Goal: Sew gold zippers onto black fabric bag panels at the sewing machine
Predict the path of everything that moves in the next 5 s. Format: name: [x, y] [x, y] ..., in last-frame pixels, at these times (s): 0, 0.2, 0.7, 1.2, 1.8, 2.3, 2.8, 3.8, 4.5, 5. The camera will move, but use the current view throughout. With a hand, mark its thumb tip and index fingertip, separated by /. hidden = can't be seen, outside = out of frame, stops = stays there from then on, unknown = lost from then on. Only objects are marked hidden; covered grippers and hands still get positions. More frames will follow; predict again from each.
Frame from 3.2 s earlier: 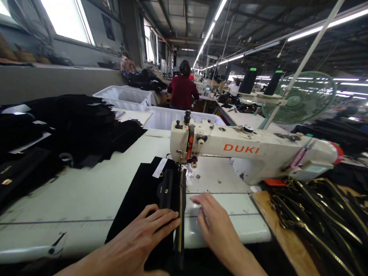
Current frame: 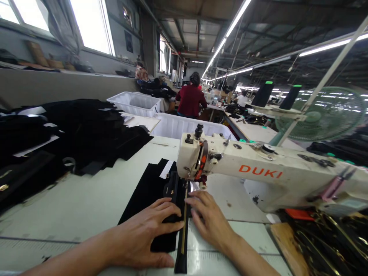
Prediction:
black fabric panel with leather trim: [152, 199] [155, 197] [160, 177] [161, 173] [161, 171] [161, 173] [160, 172] [161, 174] [188, 197] [215, 220]
gold zipper with black tape: [185, 219] [185, 213] [185, 197] [186, 190] [186, 190] [185, 193] [186, 191] [188, 192] [181, 211] [174, 230]
left hand: [172, 271]/[189, 229] [171, 262]/[189, 221] [175, 226]/[190, 199] [175, 215]/[189, 195] [176, 212]/[187, 192] [170, 182]/[179, 176] [173, 188]/[180, 176] [169, 195]/[184, 193] [145, 168]/[147, 163] [125, 150]/[121, 146]
right hand: [197, 206]/[188, 198] [195, 214]/[182, 203] [194, 216]/[183, 211] [193, 212]/[181, 199] [193, 211]/[183, 194] [193, 210]/[183, 194] [200, 210]/[186, 196] [196, 213]/[182, 200] unknown

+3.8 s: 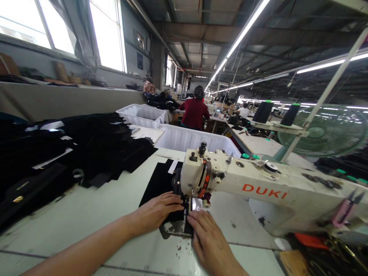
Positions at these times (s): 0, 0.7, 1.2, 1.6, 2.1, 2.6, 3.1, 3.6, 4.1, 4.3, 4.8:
black fabric panel with leather trim: [163, 188] [190, 215] [218, 242] [226, 239] [228, 258] [226, 244] [219, 236] [221, 236] [220, 233] stops
gold zipper with black tape: [189, 209] [182, 230] [174, 252] [188, 238] [187, 254] [187, 243] [184, 237] [186, 234] [186, 231] stops
plain black fabric panel: hidden hidden [120, 148] [120, 141] [132, 177] [150, 234] [148, 230] [152, 227] [152, 224] stops
left hand: [170, 211]/[185, 210] [148, 182]/[150, 176] [129, 161]/[125, 157] [118, 143]/[112, 148] unknown

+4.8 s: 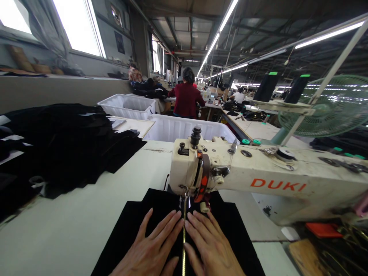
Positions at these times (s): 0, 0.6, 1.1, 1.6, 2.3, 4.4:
black fabric panel with leather trim: [225, 237] [224, 231] [223, 225] [222, 223] [233, 267] [223, 224]
gold zipper with black tape: [184, 238] [184, 233] [184, 227] [185, 224] [186, 254] [184, 217]
plain black fabric panel: [142, 235] [143, 232] [144, 226] [145, 225] [136, 259] [142, 221]
left hand: [173, 253]/[187, 228] [172, 246]/[188, 218] [174, 238]/[187, 213] [175, 236]/[187, 211] outside outside/[187, 267]
right hand: [188, 241]/[183, 222] [187, 234]/[183, 217] [188, 227]/[183, 211] [189, 228]/[183, 210] outside [187, 257]/[183, 259]

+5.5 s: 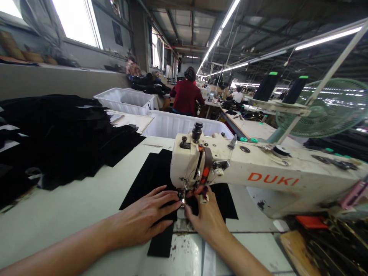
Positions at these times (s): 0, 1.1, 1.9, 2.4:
left hand: [168, 223]/[186, 206] [169, 207]/[178, 200] [170, 218]/[185, 200] [170, 219]/[181, 199]
right hand: [190, 205]/[187, 196] [185, 204]/[182, 205] [187, 204]/[183, 200] [188, 201]/[182, 197]

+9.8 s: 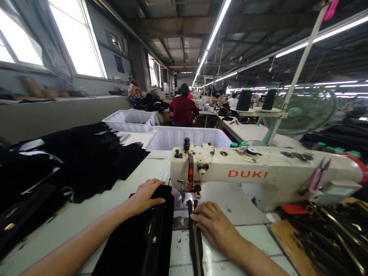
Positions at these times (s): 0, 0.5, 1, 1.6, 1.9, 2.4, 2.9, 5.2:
black fabric panel with leather trim: [141, 234] [156, 239] [154, 238] [155, 235] [155, 237] [154, 235] [156, 232] hidden
gold zipper with black tape: [195, 239] [188, 243] [187, 241] [187, 238] [188, 238] [187, 237] [186, 234] hidden
left hand: [164, 199]/[165, 187] [168, 217]/[170, 194] [175, 242]/[182, 213] [175, 235]/[186, 210] [176, 236]/[187, 211] [175, 237]/[185, 209] [175, 234]/[186, 207] unknown
right hand: [197, 225]/[188, 220] [191, 231]/[182, 223] [190, 231]/[182, 222] [190, 231]/[182, 221] [193, 231]/[184, 215] [191, 231]/[183, 212] [190, 228]/[183, 212] unknown

